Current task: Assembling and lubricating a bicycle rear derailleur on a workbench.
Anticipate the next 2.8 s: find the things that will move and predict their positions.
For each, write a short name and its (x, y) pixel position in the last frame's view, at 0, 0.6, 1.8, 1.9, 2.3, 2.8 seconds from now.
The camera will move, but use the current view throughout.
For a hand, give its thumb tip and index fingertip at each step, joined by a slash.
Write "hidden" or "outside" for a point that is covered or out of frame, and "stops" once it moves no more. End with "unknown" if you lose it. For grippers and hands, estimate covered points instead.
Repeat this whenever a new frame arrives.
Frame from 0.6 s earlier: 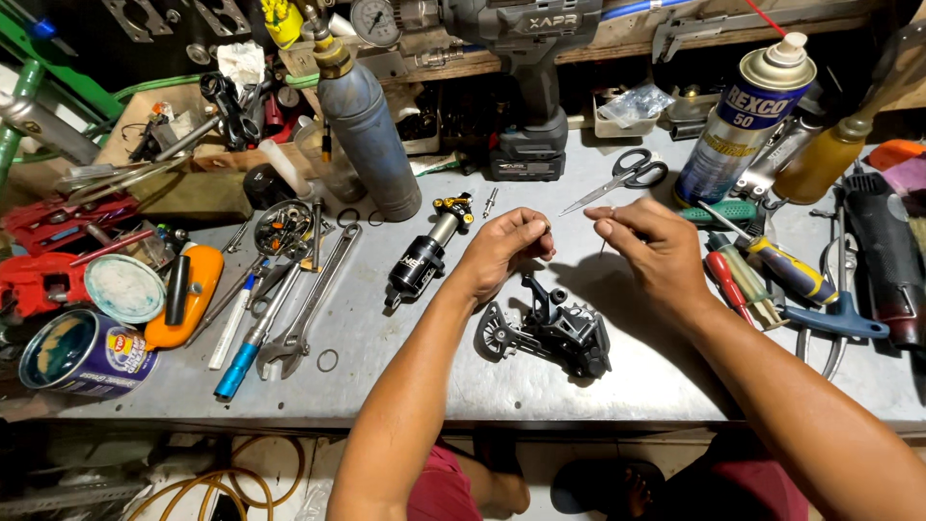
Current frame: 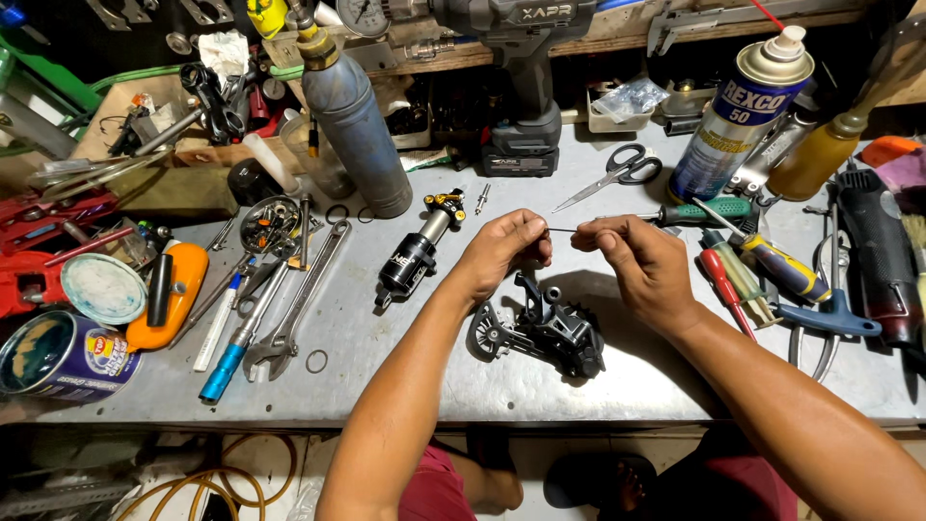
thin hex key: (570, 230) (568, 231) (583, 219) (584, 221) (586, 224) (600, 221)
left hand: (542, 222)/(548, 233) (542, 221)/(547, 231) (551, 230)/(550, 237) (554, 234)/(551, 239) (562, 244)/(550, 238) (575, 277)/(548, 271)
right hand: (600, 230)/(581, 229) (597, 234)/(576, 233) (604, 213)/(590, 210) (602, 215)/(587, 214) (595, 219)/(587, 213) (610, 201)/(604, 195)

